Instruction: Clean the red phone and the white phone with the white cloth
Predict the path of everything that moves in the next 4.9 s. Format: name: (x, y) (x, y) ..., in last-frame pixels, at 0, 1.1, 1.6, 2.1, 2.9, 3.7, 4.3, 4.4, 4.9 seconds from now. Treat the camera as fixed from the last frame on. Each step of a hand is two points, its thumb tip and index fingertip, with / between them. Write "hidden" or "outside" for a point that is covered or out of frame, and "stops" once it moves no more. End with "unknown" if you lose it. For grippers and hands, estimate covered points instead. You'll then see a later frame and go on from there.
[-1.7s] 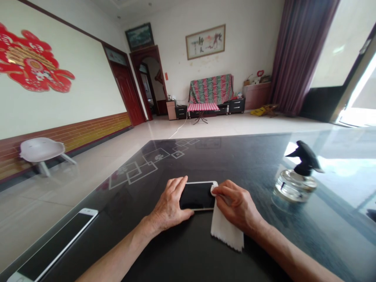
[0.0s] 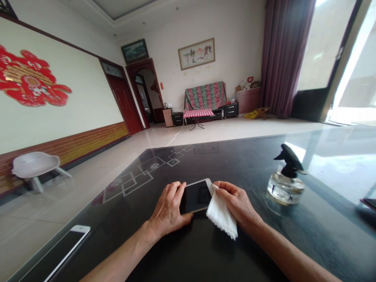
white-faced phone with pale gold edges: (193, 197) (194, 188) (192, 190) (193, 196) (191, 199) (190, 199) (188, 198) (184, 198) (184, 196)
white cloth with zigzag edges: (221, 214) (217, 214) (219, 212) (219, 210) (214, 213) (216, 211) (222, 224) (223, 226) (218, 219)
left hand: (188, 211)/(187, 183) (200, 200)/(189, 171) (195, 205)/(191, 172) (193, 216)/(198, 178) (194, 216)/(198, 181) (193, 216)/(197, 182) (190, 215)/(195, 182) (186, 215)/(193, 182) (186, 212)/(191, 181)
right hand: (214, 187)/(212, 188) (207, 180)/(203, 176) (210, 180)/(205, 179) (210, 183)/(199, 182) (207, 185)/(197, 184) (209, 183)/(200, 184) (208, 191)/(196, 193) (208, 196)/(196, 200) (206, 191)/(197, 191)

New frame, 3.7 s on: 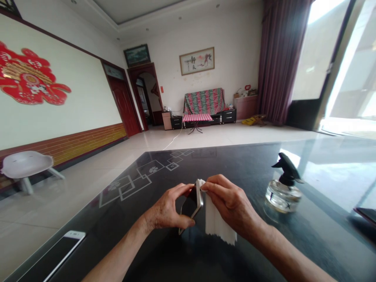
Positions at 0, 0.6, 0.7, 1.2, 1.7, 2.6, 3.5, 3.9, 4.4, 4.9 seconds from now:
white-faced phone with pale gold edges: (191, 205) (189, 204) (185, 204) (185, 202) (186, 202) (187, 206) (183, 217) (183, 213) (182, 213) (185, 210)
white cloth with zigzag edges: (218, 219) (224, 232) (224, 234) (219, 226) (220, 225) (213, 227) (221, 226) (225, 230) (217, 237) (208, 230)
left hand: (193, 223)/(198, 188) (190, 222)/(196, 188) (187, 222)/(193, 188) (186, 219)/(192, 187) (186, 219)/(191, 186) (193, 210)/(193, 188) (191, 224)/(183, 207) (190, 219)/(183, 199) (174, 239)/(176, 204) (186, 237)/(179, 199)
right hand: (211, 190)/(201, 190) (210, 198)/(198, 199) (209, 203)/(197, 207) (208, 197)/(199, 197) (210, 194)/(202, 193) (204, 200)/(193, 198) (212, 197)/(205, 198) (210, 203)/(204, 202) (209, 207)/(206, 209) (203, 201)/(203, 207)

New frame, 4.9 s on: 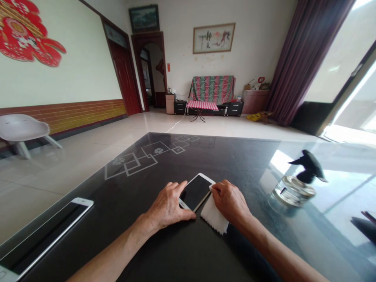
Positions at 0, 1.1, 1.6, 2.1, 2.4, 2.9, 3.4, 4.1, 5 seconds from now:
white-faced phone with pale gold edges: (194, 193) (194, 193) (196, 194) (203, 209) stops
white cloth with zigzag edges: (215, 214) (222, 218) (223, 230) (230, 208) (240, 216) (245, 227) (237, 220) (238, 225) (247, 213)
left hand: (195, 217)/(188, 182) (195, 220)/(189, 182) (195, 220)/(189, 181) (178, 213)/(193, 184) (179, 197)/(185, 180) (191, 232)/(187, 185) (199, 242)/(188, 185) (200, 252)/(187, 187) (198, 249)/(187, 186)
right hand: (213, 187)/(212, 192) (212, 190)/(208, 196) (207, 200)/(202, 205) (215, 184)/(212, 189) (223, 192)/(219, 199) (228, 196)/(224, 199) (231, 192)/(228, 192) (232, 199)/(226, 202) (226, 221)/(217, 212)

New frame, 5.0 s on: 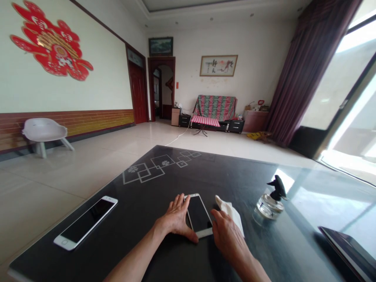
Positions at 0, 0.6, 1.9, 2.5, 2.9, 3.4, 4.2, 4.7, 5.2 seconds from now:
white-faced phone with pale gold edges: (199, 214) (200, 217) outside (326, 280) (358, 279) outside outside outside outside
left hand: (194, 242)/(188, 195) (194, 246)/(189, 194) outside/(262, 229) (254, 246)/(262, 223) (222, 204)/(224, 195) (211, 197)/(209, 187) (211, 198)/(209, 188) stops
right hand: (215, 222)/(209, 216) (215, 237)/(207, 223) outside outside outside outside (361, 281)/outside (341, 261)/(375, 257) (353, 271)/(371, 262)

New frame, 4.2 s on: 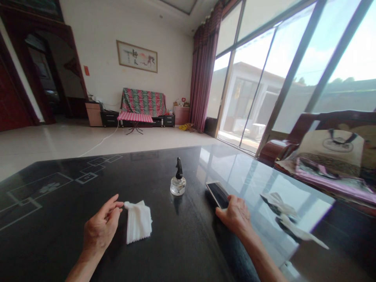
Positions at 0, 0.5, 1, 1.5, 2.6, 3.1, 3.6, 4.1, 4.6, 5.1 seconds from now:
white-faced phone with pale gold edges: (220, 196) (219, 193) (220, 194) (220, 194) hidden hidden hidden hidden (211, 198) (211, 198)
white-faced phone with round home button: outside outside outside outside outside outside outside outside (104, 238) (107, 239)
left hand: (118, 207)/(117, 196) (119, 207)/(119, 195) (120, 208)/(119, 196) (120, 209)/(120, 196) (108, 224)/(114, 207) outside unknown
right hand: (220, 207)/(229, 198) (214, 200)/(226, 188) (218, 203)/(225, 191) (219, 204)/(226, 185) unknown

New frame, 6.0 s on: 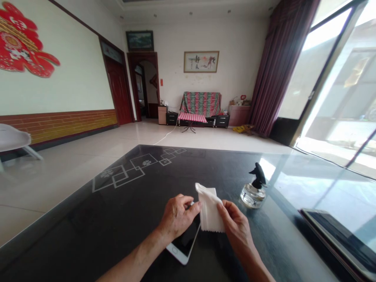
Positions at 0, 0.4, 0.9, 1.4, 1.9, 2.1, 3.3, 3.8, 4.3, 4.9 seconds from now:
white cloth with zigzag edges: (210, 208) (206, 206) (206, 219) (207, 221) (216, 229) (215, 227) (201, 199) (209, 209) (211, 210) (214, 209)
left hand: (200, 202)/(196, 205) (201, 187)/(200, 192) (211, 199)/(208, 203) (212, 200)/(208, 203) (212, 199)/(212, 205) (210, 198)/(211, 198) (188, 181)/(188, 174) (198, 188)/(198, 181) (194, 185)/(195, 176) (195, 187)/(197, 176)
right hand: (219, 204)/(217, 208) (217, 207)/(213, 204) (225, 202)/(220, 205) (219, 204)/(211, 199) (218, 203)/(210, 202) (217, 206)/(211, 200) (218, 214)/(217, 209) (232, 203)/(228, 201) (230, 202)/(233, 197) (234, 200)/(233, 196)

